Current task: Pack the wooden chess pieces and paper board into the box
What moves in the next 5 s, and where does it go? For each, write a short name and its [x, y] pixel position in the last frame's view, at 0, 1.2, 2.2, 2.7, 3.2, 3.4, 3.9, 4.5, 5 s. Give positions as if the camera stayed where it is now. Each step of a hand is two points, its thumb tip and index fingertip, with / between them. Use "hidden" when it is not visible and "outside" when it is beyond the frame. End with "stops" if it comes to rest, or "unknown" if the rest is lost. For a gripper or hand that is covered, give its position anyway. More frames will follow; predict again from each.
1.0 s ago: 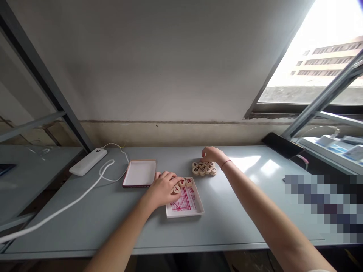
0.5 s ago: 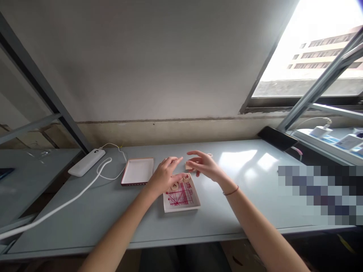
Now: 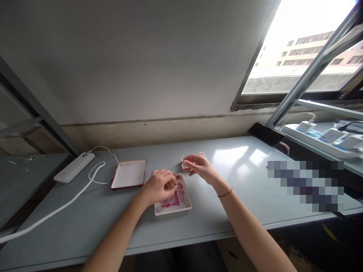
round wooden chess piece: [185, 165] [178, 177] [178, 178] hidden hidden hidden hidden hidden hidden
round wooden chess piece: [202, 155] [202, 155] [211, 157] [178, 171] [185, 164] [182, 169] [181, 180] [179, 179] [179, 181]
left hand: [174, 187]/[175, 187] [172, 195]/[175, 175] [174, 192]/[180, 175] [177, 178]/[179, 166] [180, 195]/[184, 194] [179, 192]/[182, 191] [176, 190]/[177, 176] [172, 191]/[176, 173] [178, 191]/[173, 167]
right hand: [184, 162]/[183, 163] [178, 180]/[174, 172] [210, 157]/[204, 155] [177, 177]/[176, 171] [184, 166]/[183, 164] [180, 174]/[179, 170] [182, 190]/[184, 186] [180, 188]/[184, 183] [180, 163]/[181, 159]

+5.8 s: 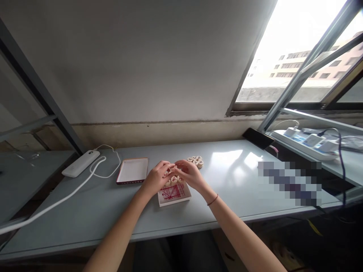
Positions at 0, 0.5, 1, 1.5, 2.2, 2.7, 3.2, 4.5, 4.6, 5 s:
round wooden chess piece: [174, 168] [179, 185] [165, 190] [163, 188] [162, 185] hidden hidden hidden hidden hidden
round wooden chess piece: hidden [186, 165] [186, 165] [186, 165] [184, 165] [172, 172] [174, 175] hidden hidden hidden
left hand: [173, 173]/[176, 166] [162, 193]/[163, 195] [156, 189]/[160, 188] [156, 188]/[160, 182] [166, 199]/[163, 201] [170, 178]/[171, 168] [167, 196]/[166, 195] [170, 197]/[172, 191] stops
right hand: [173, 170]/[173, 167] [179, 189]/[175, 185] [168, 193]/[165, 193] [172, 188]/[169, 188] [186, 167]/[181, 163] [169, 176]/[169, 172] [173, 176]/[173, 172] [189, 160]/[189, 155] [189, 160]/[189, 157] [190, 162]/[187, 161]

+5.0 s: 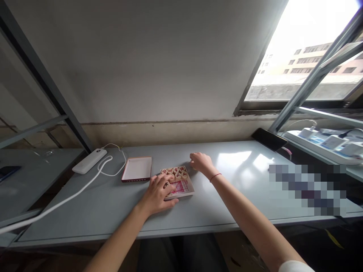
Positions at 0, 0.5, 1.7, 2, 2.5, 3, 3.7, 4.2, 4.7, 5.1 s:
round wooden chess piece: [192, 161] [176, 168] [176, 183] [175, 184] [173, 182] [173, 182] [173, 182] hidden hidden hidden
round wooden chess piece: hidden hidden hidden hidden [196, 162] [198, 159] [191, 159] [183, 161] [188, 158] [187, 163]
left hand: [176, 198]/[175, 191] [179, 172]/[179, 164] [168, 176]/[172, 174] [168, 174]/[172, 172] [170, 174]/[174, 172] [171, 174]/[174, 172] [173, 168]/[176, 162] [182, 166]/[182, 161] [180, 178]/[181, 173] [182, 186]/[188, 181]
right hand: [195, 162]/[192, 162] [178, 170]/[177, 167] [177, 187]/[172, 183] [176, 186]/[175, 184] [173, 185]/[174, 187] [197, 157]/[198, 155] [188, 157]/[189, 156] [183, 159]/[182, 164] [190, 161]/[184, 159] [188, 166]/[187, 165]

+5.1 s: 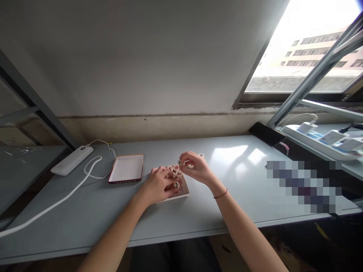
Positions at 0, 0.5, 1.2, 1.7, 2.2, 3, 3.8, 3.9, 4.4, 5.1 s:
round wooden chess piece: [181, 162] [173, 182] [173, 183] [173, 183] [173, 183] hidden hidden hidden hidden hidden
round wooden chess piece: [201, 156] [201, 156] [202, 155] [201, 157] [185, 158] [186, 159] [180, 175] [182, 180] stops
left hand: [176, 187]/[182, 182] [166, 176]/[172, 173] [168, 177]/[173, 173] [172, 177]/[174, 171] [174, 175]/[174, 161] [182, 188]/[183, 189] [179, 188]/[180, 186] [179, 189]/[178, 185] [178, 192]/[178, 172] [172, 184]/[176, 170]
right hand: [182, 166]/[182, 165] [180, 186]/[180, 188] [198, 157]/[197, 152] [198, 155]/[202, 158] [181, 158]/[182, 152] [185, 159]/[186, 156] [180, 175]/[181, 174] [180, 181]/[181, 181] [184, 187]/[183, 184] [195, 168]/[187, 165]

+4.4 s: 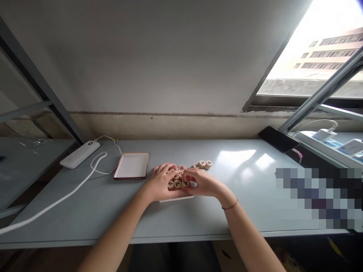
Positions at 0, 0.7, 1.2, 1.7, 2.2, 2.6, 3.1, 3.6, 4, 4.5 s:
chess box base with paper board: [176, 183] [175, 181] [173, 179] [173, 180] [176, 179] [174, 177] stops
round wooden chess piece: [195, 167] [197, 167] [176, 185] [171, 190] [171, 187] [170, 186] [170, 186] hidden hidden hidden
round wooden chess piece: [203, 173] [203, 173] [203, 173] [203, 173] [205, 173] [204, 171] [187, 174] [171, 184] [171, 184] hidden
left hand: [182, 193]/[183, 173] [176, 184]/[180, 170] [168, 173]/[171, 164] [169, 175]/[173, 168] [174, 189]/[179, 176] [169, 194]/[178, 172] [173, 194]/[178, 170] [172, 192]/[178, 171] [175, 197]/[181, 175] [179, 179]/[181, 171]
right hand: [188, 188]/[188, 184] [200, 169]/[192, 166] [175, 188]/[173, 188] [177, 184]/[177, 186] [201, 175]/[204, 174] [203, 172]/[202, 171] [188, 176]/[189, 175] [176, 188]/[171, 188] [204, 166]/[199, 157] [197, 168]/[194, 165]

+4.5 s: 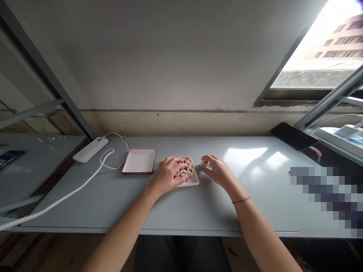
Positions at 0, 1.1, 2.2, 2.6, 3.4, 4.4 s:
round wooden chess piece: [205, 163] [194, 163] [187, 176] [185, 179] stops
round wooden chess piece: [216, 160] [216, 160] [216, 160] [214, 164] [196, 162] [192, 175]
left hand: [185, 175]/[188, 168] [187, 185]/[188, 182] [184, 187]/[187, 173] [188, 185]/[188, 178] [195, 167]/[196, 161] [188, 189]/[190, 167]
right hand: [204, 165]/[200, 161] [194, 164]/[194, 162] [193, 169]/[190, 172] [214, 164]/[209, 158] [196, 163]/[193, 163] [194, 179]/[192, 175]

